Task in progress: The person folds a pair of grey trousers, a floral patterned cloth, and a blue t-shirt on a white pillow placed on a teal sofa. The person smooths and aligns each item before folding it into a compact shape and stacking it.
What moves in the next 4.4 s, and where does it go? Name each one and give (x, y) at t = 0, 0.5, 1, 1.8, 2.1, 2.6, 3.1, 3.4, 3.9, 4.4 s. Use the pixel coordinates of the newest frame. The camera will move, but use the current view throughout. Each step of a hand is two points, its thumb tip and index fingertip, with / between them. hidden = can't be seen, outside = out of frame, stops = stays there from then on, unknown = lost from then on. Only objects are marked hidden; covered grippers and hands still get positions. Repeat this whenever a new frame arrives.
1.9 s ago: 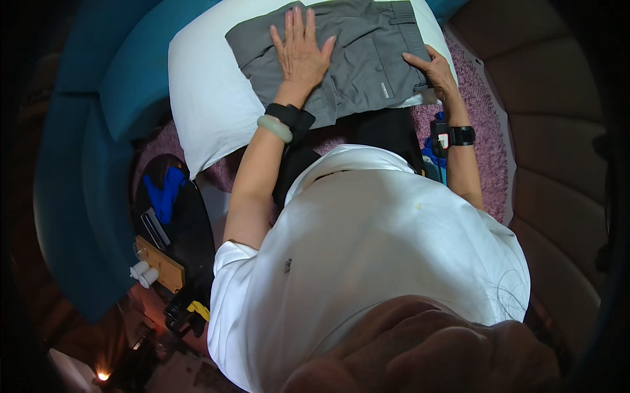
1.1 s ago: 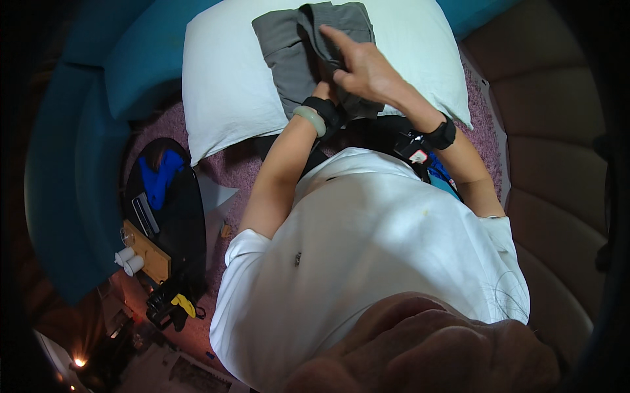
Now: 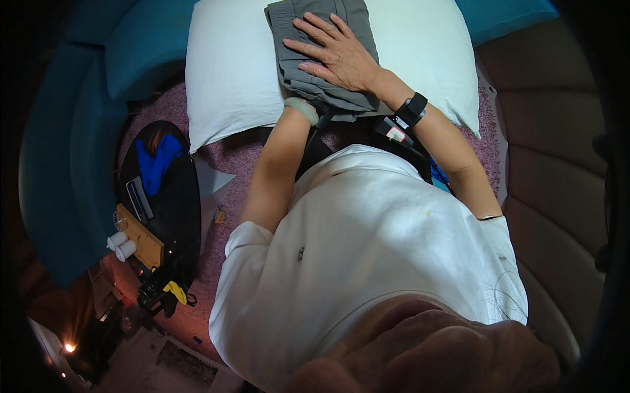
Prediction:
grey trousers: (323, 55) (333, 64) (335, 78) (344, 81) (347, 88) (347, 90) (345, 85) stops
left hand: (344, 61)/(338, 41) (350, 69)/(345, 51) (359, 90)/(357, 74) (383, 148)/(378, 142) (334, 103)/(339, 101) (334, 119)/(340, 118) (328, 122)/(337, 112) (331, 124)/(338, 115) (367, 66)/(355, 57) (360, 23)/(343, 14)
right hand: (300, 68)/(287, 41) (310, 73)/(297, 43) (306, 76)/(296, 47) (317, 76)/(307, 43) (318, 74)/(305, 44) (325, 59)/(308, 54) (383, 116)/(386, 104) (381, 122)/(388, 106) (380, 128)/(384, 116) (378, 136)/(382, 125)

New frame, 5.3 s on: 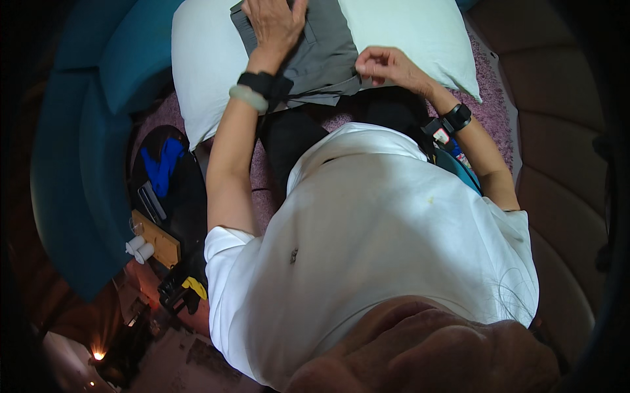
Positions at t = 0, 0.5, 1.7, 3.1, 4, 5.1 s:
grey trousers: (310, 51) (312, 53) (339, 54) (331, 27) (331, 22) (361, 35)
left hand: outside (376, 98)/(367, 92) (311, 70)/(280, 48) (261, 58)/(271, 53) (283, 36)/(257, 29) outside
right hand: (359, 68)/(358, 69) (348, 51)/(372, 56) (360, 5)/outside (400, 10)/(393, 13) (368, 5)/outside (407, 16)/(407, 10)

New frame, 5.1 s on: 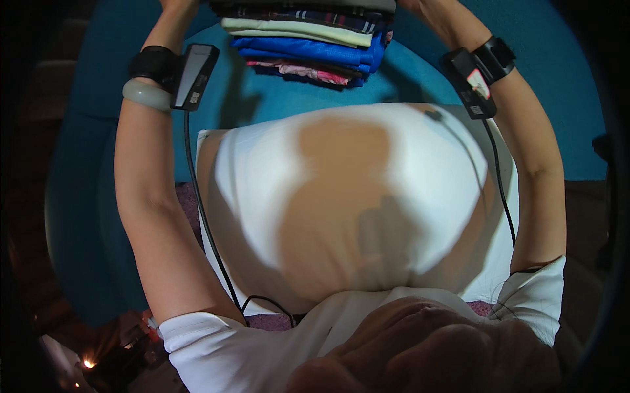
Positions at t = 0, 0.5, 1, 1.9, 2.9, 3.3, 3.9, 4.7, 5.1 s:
grey trousers: (305, 4) (296, 3) outside outside outside outside outside hidden hidden
floral patterned cloth: (572, 280) (572, 280) (572, 280) (572, 280) (520, 289) (524, 299) (557, 300) (473, 378) (482, 306)
blue t-shirt: (544, 199) (544, 199) (544, 199) (544, 199) (506, 261) (508, 264) (545, 357) (390, 382) (303, 335)
left hand: outside outside (392, 216)/(390, 169) (500, 257)/(520, 226) (518, 232)/(530, 214) (521, 227)/(532, 213) (522, 299)/(552, 268) (368, 355)/(389, 287) (272, 266)/(267, 242)
right hand: outside outside (453, 107)/(454, 64) (472, 290)/(493, 287) (477, 261)/(488, 250) (480, 257)/(483, 248) (558, 305)/(566, 288) (457, 360)/(470, 328) (524, 371)/(533, 331)

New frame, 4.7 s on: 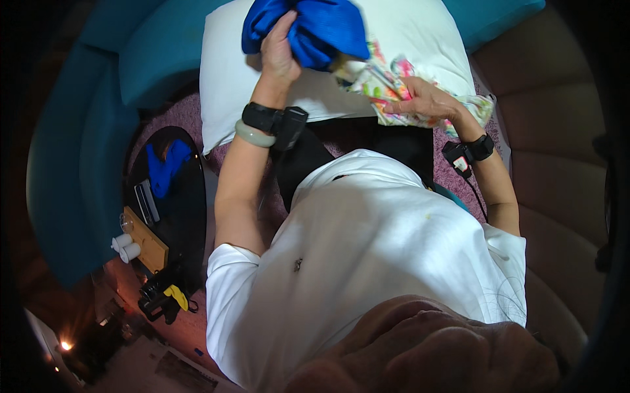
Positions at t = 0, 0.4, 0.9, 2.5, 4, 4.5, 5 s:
floral patterned cloth: (399, 88) (377, 72) (340, 49) (239, 48) (301, 72) (305, 83) (307, 84)
blue t-shirt: (305, 29) (267, 86) (166, 168) (180, 169) stops
left hand: (288, 12)/(293, 4) (234, 93)/(233, 82) (140, 192)/(143, 178) (121, 71)/(127, 63) (269, 121)/(254, 109) (302, 133)/(292, 120) (329, 126)/(329, 119)
right hand: (388, 111)/(392, 103) (432, 60)/(416, 44) (370, 8)/(355, 3) outside (393, 92)/(405, 84) (392, 95)/(389, 95) (401, 101)/(389, 91)

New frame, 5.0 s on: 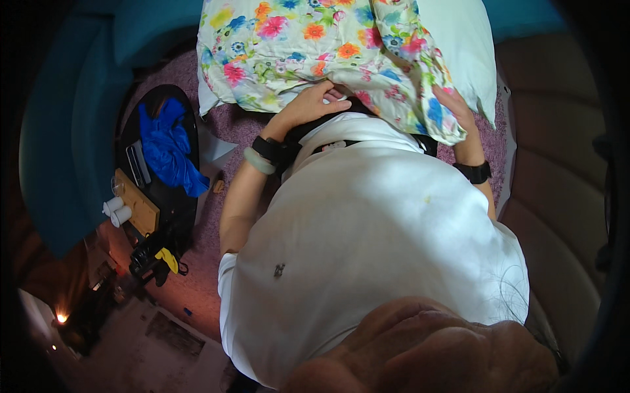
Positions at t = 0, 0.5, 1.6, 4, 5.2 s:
floral patterned cloth: (325, 54) (331, 56) (374, 16) hidden (342, 70)
left hand: (346, 102)/(342, 94) (276, 86)/(281, 89) (367, 82)/(361, 72) unknown
right hand: (433, 86)/(417, 73) (473, 99)/(461, 80) (363, 84)/(344, 42) unknown

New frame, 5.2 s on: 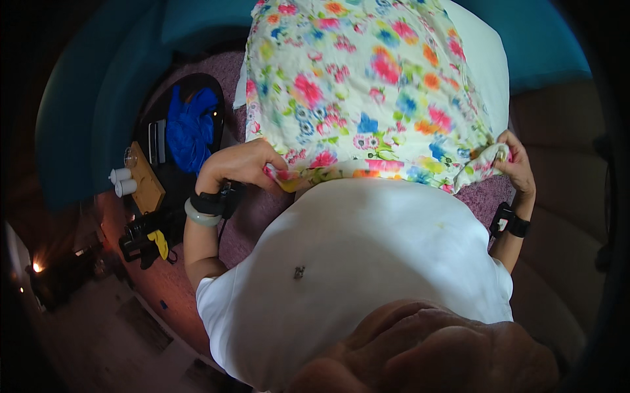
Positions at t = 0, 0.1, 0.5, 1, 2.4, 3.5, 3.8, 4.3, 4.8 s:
floral patterned cloth: (359, 93) (355, 88) (369, 63) (353, 41) (360, 49) (366, 45) (352, 50) (346, 52) (344, 57)
left hand: (276, 195)/(281, 178) (272, 192)/(278, 173) (211, 107)/(214, 102) (305, 25)/(299, 3) (377, 47)/(378, 47) (403, 79)/(413, 80) (407, 59)/(436, 60) (397, 77)/(429, 73) (388, 64)/(413, 55)
right hand: (495, 163)/(496, 146) (488, 169)/(489, 148) (488, 112)/(486, 103) (429, 18)/(417, 22) (459, 6)/(452, 6) (447, 44)/(445, 30) (439, 75)/(423, 49) (440, 61)/(428, 47) (439, 53)/(427, 51)

